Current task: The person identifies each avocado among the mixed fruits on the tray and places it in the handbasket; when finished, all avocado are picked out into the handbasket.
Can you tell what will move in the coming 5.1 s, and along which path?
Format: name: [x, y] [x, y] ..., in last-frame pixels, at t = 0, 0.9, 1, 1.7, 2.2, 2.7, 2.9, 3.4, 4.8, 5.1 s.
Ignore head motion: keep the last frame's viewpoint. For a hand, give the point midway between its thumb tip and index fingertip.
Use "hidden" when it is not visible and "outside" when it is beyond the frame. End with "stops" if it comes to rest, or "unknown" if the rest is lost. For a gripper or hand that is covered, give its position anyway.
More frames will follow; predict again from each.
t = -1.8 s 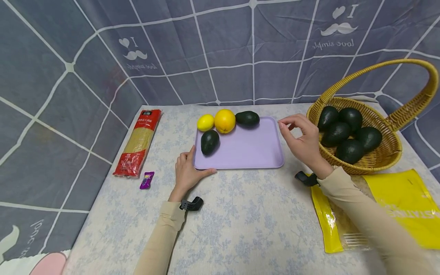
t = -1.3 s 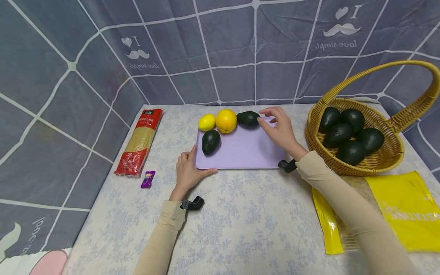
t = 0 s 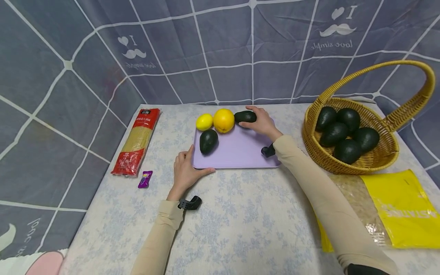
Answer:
dark green avocado: [245, 118] [247, 119] [247, 119] [252, 124] [253, 126] [260, 120] [270, 117] [314, 121] [383, 137] [380, 146]
right hand: [242, 115] [243, 118] [243, 119] [247, 124] [247, 125] [254, 117] [266, 113] [315, 115] [378, 135] [371, 145]

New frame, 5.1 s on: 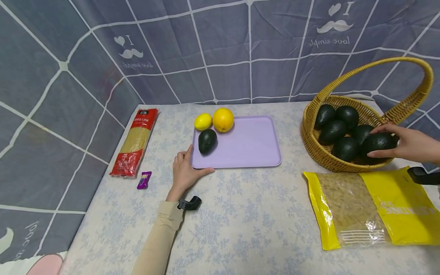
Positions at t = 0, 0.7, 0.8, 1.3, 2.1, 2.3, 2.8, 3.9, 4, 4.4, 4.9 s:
dark green avocado: [379, 146] [366, 148] [365, 148] [362, 151] [362, 152] [365, 154] stops
right hand: [370, 145] [358, 145] [357, 145] [358, 144] [359, 144] [358, 140] [350, 132] [252, 142] [244, 142] [221, 136] [205, 132]

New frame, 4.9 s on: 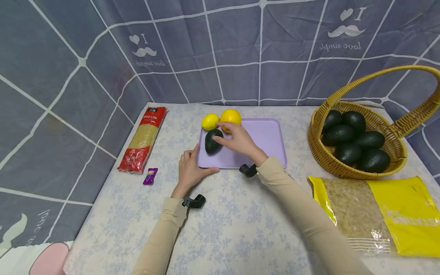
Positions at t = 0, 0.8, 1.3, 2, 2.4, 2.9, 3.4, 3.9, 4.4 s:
dark green avocado: [214, 141] [213, 142] [213, 141] [215, 146] [220, 147] [227, 148] [236, 140] [248, 129] [278, 116]
right hand: [213, 131] [209, 134] [206, 135] [209, 139] [213, 141] [220, 141] [231, 132] [246, 121] [279, 109]

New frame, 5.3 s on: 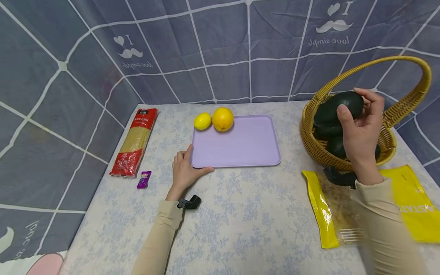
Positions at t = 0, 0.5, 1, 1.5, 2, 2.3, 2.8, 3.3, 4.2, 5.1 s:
dark green avocado: [340, 109] [351, 114] [345, 117] [338, 123] [335, 127] [334, 128] [333, 130] [331, 131] [330, 133] hidden
right hand: [346, 98] [356, 100] [346, 106] [333, 112] [328, 122] [327, 125] [325, 127] [322, 127] [316, 130] unknown

